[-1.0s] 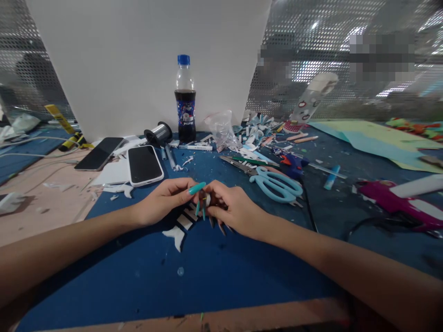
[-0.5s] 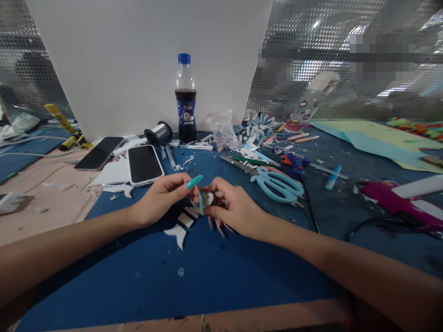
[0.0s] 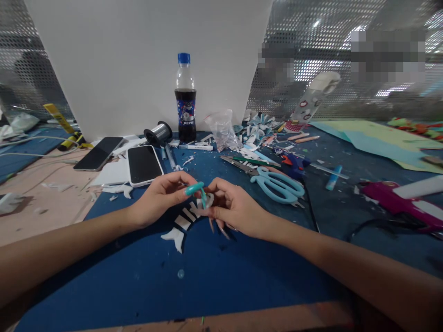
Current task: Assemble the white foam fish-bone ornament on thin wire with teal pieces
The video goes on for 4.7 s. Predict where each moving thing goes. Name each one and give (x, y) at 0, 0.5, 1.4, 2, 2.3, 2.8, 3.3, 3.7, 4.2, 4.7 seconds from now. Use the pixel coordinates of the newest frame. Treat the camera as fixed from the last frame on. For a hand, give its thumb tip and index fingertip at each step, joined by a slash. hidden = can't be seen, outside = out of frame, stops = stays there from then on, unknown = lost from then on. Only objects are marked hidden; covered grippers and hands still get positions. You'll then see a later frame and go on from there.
white foam fish-bone ornament: (186, 217) (181, 222) (182, 229) (185, 243) (187, 242) (184, 240) (182, 234) (180, 232) (177, 229) (171, 228)
left hand: (192, 190)/(196, 191) (191, 181)/(188, 192) (207, 200)/(200, 212) (201, 189)/(198, 204) (203, 189)/(205, 203) (202, 188)/(198, 204) (199, 185)/(197, 201) (198, 185)/(201, 198) (191, 179)/(197, 188) (198, 190)/(205, 203)
right hand: (200, 211)/(207, 200) (202, 200)/(203, 186) (208, 186)/(210, 178) (207, 187)/(208, 181) (209, 187)/(209, 184) (210, 187)/(211, 185) (210, 191)/(211, 182) (208, 190)/(210, 183) (200, 201)/(202, 184) (188, 213)/(188, 196)

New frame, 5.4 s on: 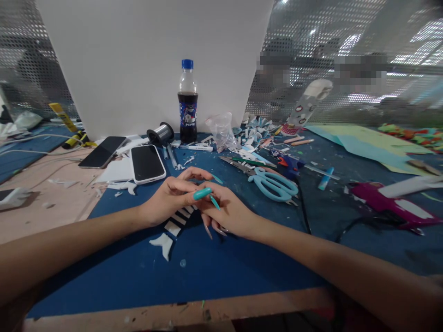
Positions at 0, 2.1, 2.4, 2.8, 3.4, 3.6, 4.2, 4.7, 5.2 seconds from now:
white foam fish-bone ornament: (178, 219) (177, 213) (175, 212) (166, 207) stops
light blue scissors: (260, 176) (258, 175) (259, 173) (251, 144) (227, 170) (225, 171) (222, 175) (223, 174) (223, 171)
left hand: (202, 193)/(208, 201) (196, 174)/(192, 183) (193, 175)/(192, 184) (189, 168)/(181, 179) (184, 169)/(180, 178) (184, 172)/(182, 179) (183, 174)/(181, 182) (183, 174)/(185, 176) (184, 173)/(182, 179)
right hand: (192, 206)/(197, 201) (272, 188)/(285, 179) (272, 188)/(279, 178) (259, 154)/(254, 158) (227, 186)/(238, 173) (226, 184)/(238, 176) (229, 184)/(235, 175) (232, 182)/(236, 175) (233, 178)/(241, 179)

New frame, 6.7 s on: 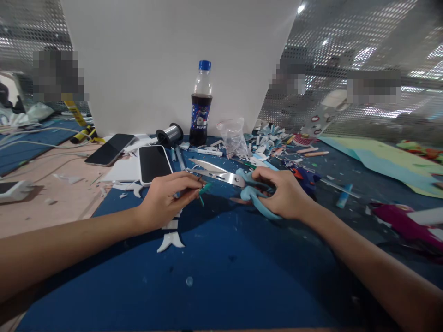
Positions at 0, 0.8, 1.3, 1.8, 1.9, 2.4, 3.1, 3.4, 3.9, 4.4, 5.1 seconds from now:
right hand: (243, 196)/(258, 189) (243, 196)/(261, 191) (247, 195)/(258, 188) (244, 195)/(260, 190) (245, 195)/(260, 189) (246, 195)/(259, 188) (246, 195)/(259, 189) (246, 195)/(259, 189) (246, 195)/(260, 189) (246, 193)/(261, 189) (250, 186)/(264, 188)

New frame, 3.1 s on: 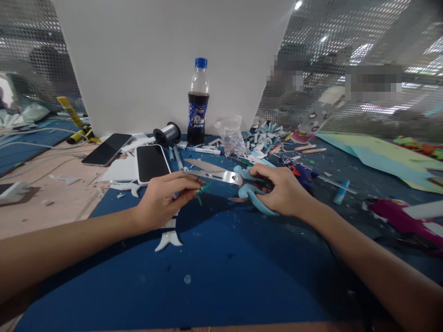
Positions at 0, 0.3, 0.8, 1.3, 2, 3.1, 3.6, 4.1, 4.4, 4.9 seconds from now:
blue hot glue gun: (300, 172) (300, 172) (300, 172) (300, 172) (300, 172) (300, 172) (298, 168) (290, 145) (266, 154) (249, 165)
left hand: (196, 190)/(200, 191) (196, 190)/(200, 191) (196, 190)/(201, 191) (196, 190)/(201, 191) (196, 190)/(200, 192) (199, 195)/(205, 197) (201, 197)/(206, 200) (198, 184)/(199, 192) (197, 187)/(199, 194) (200, 189)/(200, 196)
right hand: (244, 193)/(257, 186) (244, 192)/(256, 186) (244, 193)/(258, 187) (243, 191)/(258, 187) (248, 183)/(261, 185) (267, 161)/(275, 159) (286, 169)/(300, 177) (276, 154)/(296, 167) (247, 170)/(271, 176) (243, 180)/(261, 186)

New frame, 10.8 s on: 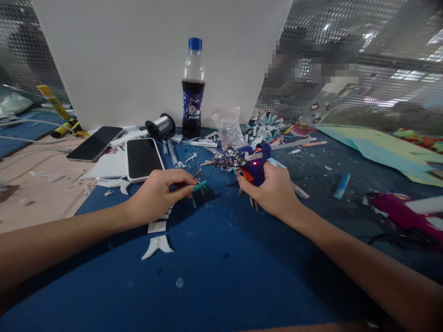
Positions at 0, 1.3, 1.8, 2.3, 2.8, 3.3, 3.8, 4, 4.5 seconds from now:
blue hot glue gun: (244, 160) (301, 136) (305, 164) (313, 168) (329, 175) stops
left hand: (195, 186)/(196, 194) (193, 185)/(195, 192) (193, 185)/(194, 195) (191, 182)/(194, 187) (186, 178)/(192, 181) (183, 174)/(189, 180) (183, 172)/(187, 179) (183, 172)/(187, 177) (183, 174)/(190, 176)
right hand: (239, 175)/(259, 181) (285, 145)/(291, 165) (303, 168)/(310, 168) (280, 149)/(290, 151) (193, 177)/(192, 169) (185, 170)/(187, 169) (191, 168)/(192, 169) (188, 171)/(198, 178) (185, 163)/(197, 176)

